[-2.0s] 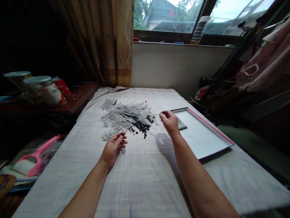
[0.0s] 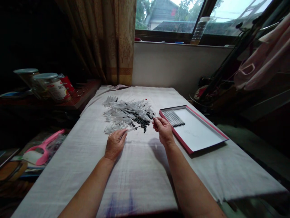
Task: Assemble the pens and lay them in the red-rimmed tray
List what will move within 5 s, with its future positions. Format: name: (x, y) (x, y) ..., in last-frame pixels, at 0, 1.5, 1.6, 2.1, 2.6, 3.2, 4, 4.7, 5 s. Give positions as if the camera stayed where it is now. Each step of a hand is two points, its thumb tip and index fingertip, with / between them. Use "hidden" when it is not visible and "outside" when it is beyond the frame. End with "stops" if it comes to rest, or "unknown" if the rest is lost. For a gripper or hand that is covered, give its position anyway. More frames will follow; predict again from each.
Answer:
translucent pen barrel: (127, 131) (129, 133) (130, 134) (128, 132) (125, 148) (127, 146) (135, 131) stops
small black end plug: hidden (139, 155) (142, 172) (142, 172) (144, 180) (146, 150) (143, 126) stops
left hand: (125, 133)/(127, 130) (129, 136)/(130, 133) (128, 136)/(130, 133) (126, 134)/(128, 131) (124, 151)/(126, 147) (126, 150)/(129, 145) (134, 134)/(136, 130) stops
right hand: (155, 118)/(153, 119) (142, 134)/(139, 135) (141, 137)/(138, 136) (141, 140)/(138, 139) (147, 177)/(142, 171) (145, 149)/(144, 148) (143, 131)/(142, 130) (142, 131)/(141, 133) (143, 131)/(142, 133)

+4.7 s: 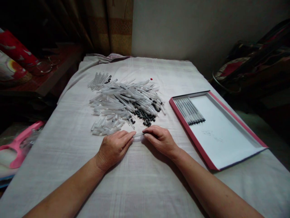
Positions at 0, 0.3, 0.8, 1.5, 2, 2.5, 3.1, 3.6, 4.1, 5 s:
translucent pen barrel: (134, 135) (134, 136) (135, 136) (134, 137) (134, 136) (118, 131) (116, 133) (124, 145) stops
small black end plug: (144, 133) (145, 135) (145, 135) (144, 136) (144, 136) (136, 142) hidden hidden hidden hidden
clear pen cap: hidden hidden hidden hidden hidden hidden (125, 120) (144, 134) (145, 137) (154, 129)
left hand: (132, 140)/(136, 134) (133, 141)/(137, 134) (132, 141)/(136, 134) (132, 141)/(136, 135) (131, 140)/(135, 133) (117, 130)/(122, 131) (116, 136)/(121, 132) (126, 148)/(131, 139) stops
right hand: (144, 135)/(142, 136) (145, 135)/(144, 136) (146, 137)/(145, 137) (146, 137)/(144, 136) (145, 137)/(144, 137) (138, 140)/(137, 143) (126, 122)/(125, 120) (145, 135)/(143, 133) (144, 139)/(142, 135) (151, 129)/(152, 126)

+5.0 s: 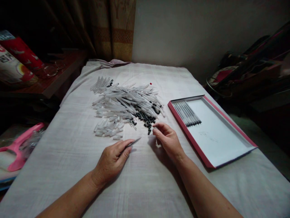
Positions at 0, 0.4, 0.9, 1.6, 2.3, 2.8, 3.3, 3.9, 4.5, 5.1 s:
translucent pen barrel: (128, 145) (128, 146) (129, 147) (131, 146) (131, 147) (133, 144) (169, 123) (192, 110) hidden hidden
clear pen cap: (155, 130) (157, 126) (153, 132) (141, 140) (140, 142) (142, 137) (170, 116) (187, 103) hidden hidden
right hand: (152, 129)/(153, 128) (156, 127)/(153, 129) (155, 127)/(156, 131) (143, 137)/(145, 138) (140, 142)/(139, 143) (140, 137)/(141, 138) unknown

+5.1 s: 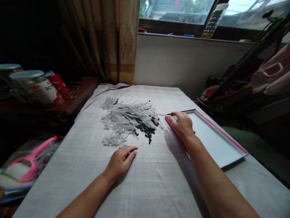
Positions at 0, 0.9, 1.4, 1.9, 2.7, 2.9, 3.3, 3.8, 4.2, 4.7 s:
translucent pen barrel: (164, 114) (123, 139) (127, 142) (132, 143) (135, 147) stops
thin black ink refill: hidden (138, 135) (147, 133) (159, 132) (145, 143) (139, 142) hidden hidden hidden hidden
small black end plug: hidden hidden hidden hidden hidden hidden hidden (151, 137) (145, 143) (145, 143)
left hand: (134, 152)/(138, 149) (124, 143)/(125, 139) (127, 145)/(128, 140) (129, 147)/(133, 141) (133, 151)/(135, 145) stops
right hand: (169, 117)/(168, 116) (138, 139)/(139, 139) (150, 134)/(149, 135) (169, 127)/(168, 130) (147, 141)/(144, 140) (141, 148)/(137, 138) (157, 140)/(151, 139) (150, 141)/(148, 140) (146, 146)/(143, 144) (146, 146)/(143, 144)

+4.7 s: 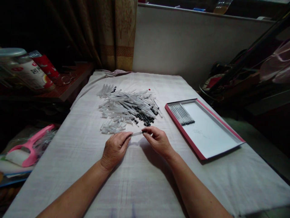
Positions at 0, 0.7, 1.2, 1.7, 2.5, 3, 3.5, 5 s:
translucent pen barrel: (132, 134) (132, 136) (133, 137) (134, 136) (133, 136) (133, 137) (134, 136) (120, 131)
left hand: (129, 138)/(133, 134) (130, 139)/(133, 134) (131, 140)/(134, 136) (131, 140)/(133, 135) (131, 140)/(133, 136) (131, 140)/(134, 136) (131, 140)/(134, 136) (124, 134)/(125, 133)
right hand: (144, 134)/(141, 133) (144, 135)/(141, 133) (144, 133)/(144, 140) (144, 135)/(144, 138) (144, 136)/(143, 134) (144, 136)/(143, 136) (144, 136)/(144, 138) (131, 121)/(128, 119)

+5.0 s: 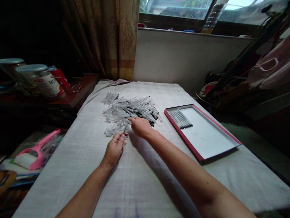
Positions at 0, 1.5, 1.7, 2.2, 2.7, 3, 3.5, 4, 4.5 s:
translucent pen barrel: (124, 133) (137, 143) (137, 142) (158, 119) (189, 114) (186, 116) (188, 116) stops
clear pen cap: (129, 122) (142, 143) (143, 142) (172, 117) (185, 109) (181, 111) hidden hidden hidden
left hand: (127, 135)/(128, 135) (136, 149)/(139, 144) (136, 148)/(139, 143) (134, 143)/(134, 134) (133, 141)/(134, 138) (133, 141)/(135, 138) (133, 142)/(135, 139) (133, 142)/(135, 140) (132, 139)/(133, 139)
right hand: (133, 124)/(130, 123) (143, 142)/(142, 144) (143, 140)/(142, 142) (167, 117)/(166, 119) (184, 110)/(184, 109) (180, 112)/(182, 111) (185, 111)/(184, 110) (191, 117)/(189, 116) (174, 111)/(171, 110)

